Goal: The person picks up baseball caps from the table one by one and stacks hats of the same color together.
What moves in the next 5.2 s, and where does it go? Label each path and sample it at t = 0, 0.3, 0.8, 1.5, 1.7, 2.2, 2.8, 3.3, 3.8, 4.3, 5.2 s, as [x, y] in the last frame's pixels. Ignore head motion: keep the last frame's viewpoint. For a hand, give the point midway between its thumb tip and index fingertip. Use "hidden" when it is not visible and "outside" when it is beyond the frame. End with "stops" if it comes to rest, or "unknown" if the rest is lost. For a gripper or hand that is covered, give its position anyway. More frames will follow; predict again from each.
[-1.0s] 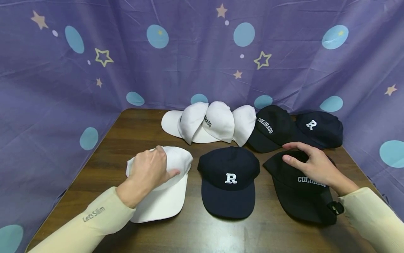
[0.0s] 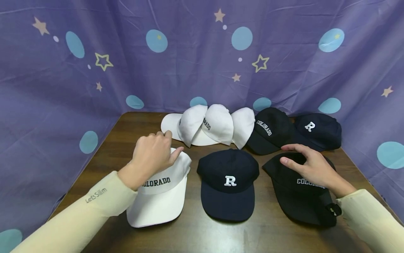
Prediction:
left hand: [168, 147] [177, 133] [187, 118] [187, 109] [186, 110] [188, 114] [186, 118] [190, 120] [192, 121] [193, 121] [185, 116]

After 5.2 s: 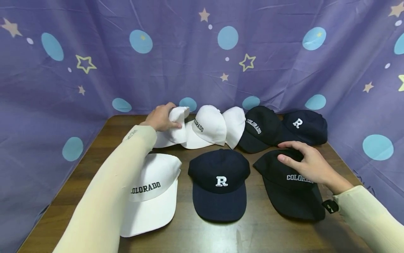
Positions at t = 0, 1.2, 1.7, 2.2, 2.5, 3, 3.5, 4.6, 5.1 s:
white Colorado baseball cap: [170, 130] [158, 122] [148, 131] [142, 146] [139, 156] [139, 176] [142, 194] [144, 199] [143, 199]
left hand: [174, 117] [153, 101] [146, 108] [140, 122] [137, 130] [146, 149] [151, 161] [153, 171] [166, 155]

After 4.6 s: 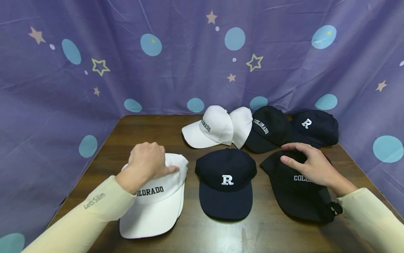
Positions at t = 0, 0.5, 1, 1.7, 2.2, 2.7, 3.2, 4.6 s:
black Colorado baseball cap: [267, 129] [267, 129] [267, 129] [267, 129] [267, 129] [267, 129] [266, 129] [277, 120]
left hand: [162, 168] [173, 153] [188, 144] [208, 146] [219, 152] [220, 154] [218, 154] [214, 152]
right hand: [277, 153] [278, 148] [279, 135] [281, 117] [278, 110] [275, 114] [274, 120] [282, 100]

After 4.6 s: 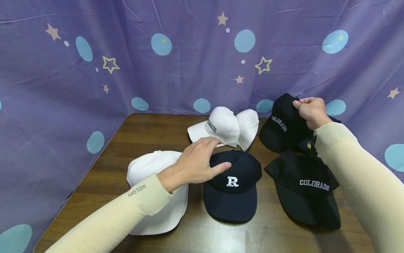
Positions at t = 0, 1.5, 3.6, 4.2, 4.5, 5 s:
black Colorado baseball cap: [285, 124] [302, 141] hidden [308, 193] stops
left hand: [221, 153] [216, 156] [218, 159] stops
right hand: [290, 103] [312, 109] unknown

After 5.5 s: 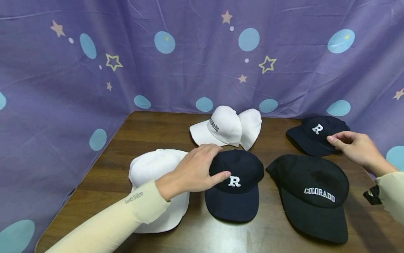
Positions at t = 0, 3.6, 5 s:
navy R baseball cap: [319, 134] [318, 126] [281, 131]
left hand: [222, 162] [218, 153] [204, 150]
right hand: [325, 139] [334, 106] [302, 107]

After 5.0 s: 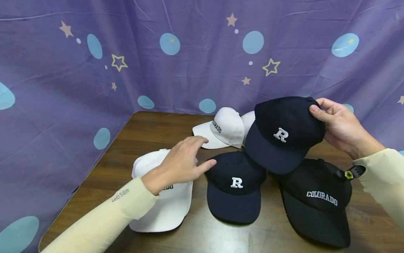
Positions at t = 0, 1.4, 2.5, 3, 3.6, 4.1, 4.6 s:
navy R baseball cap: [284, 134] [246, 179] [234, 186] [233, 188] [233, 191] stops
right hand: [306, 110] [259, 150] [241, 155] [223, 169] [219, 173] [220, 174] [222, 172]

